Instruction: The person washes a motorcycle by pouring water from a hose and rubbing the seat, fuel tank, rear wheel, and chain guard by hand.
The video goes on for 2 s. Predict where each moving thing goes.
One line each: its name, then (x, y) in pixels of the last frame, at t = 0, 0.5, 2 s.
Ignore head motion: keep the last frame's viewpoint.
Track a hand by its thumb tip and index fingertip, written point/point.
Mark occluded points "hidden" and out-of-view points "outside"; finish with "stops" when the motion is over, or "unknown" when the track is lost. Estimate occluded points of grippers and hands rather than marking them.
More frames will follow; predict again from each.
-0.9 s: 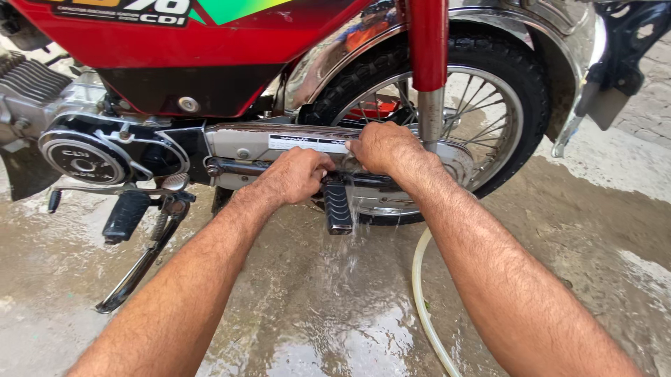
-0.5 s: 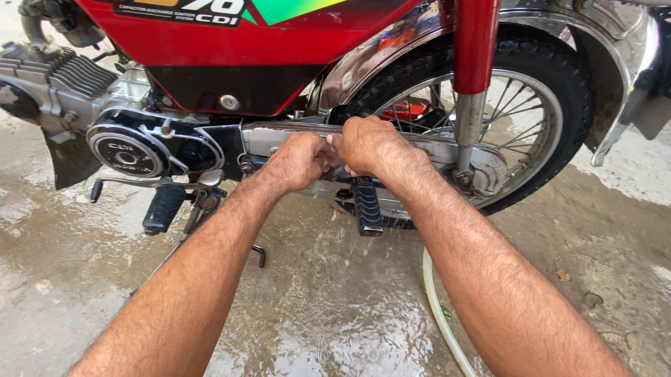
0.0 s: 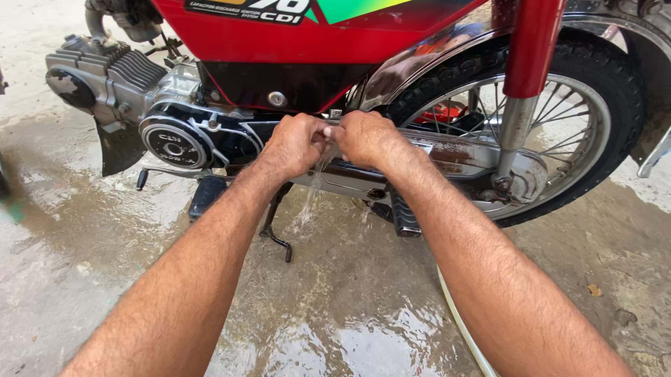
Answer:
translucent white water hose: (453, 309) (452, 288) (382, 256)
left hand: (325, 148)/(329, 141) (343, 130)/(347, 123) (293, 158)/(303, 139)
right hand: (328, 134)/(345, 144) (385, 120)/(399, 125) (304, 129)/(322, 133)

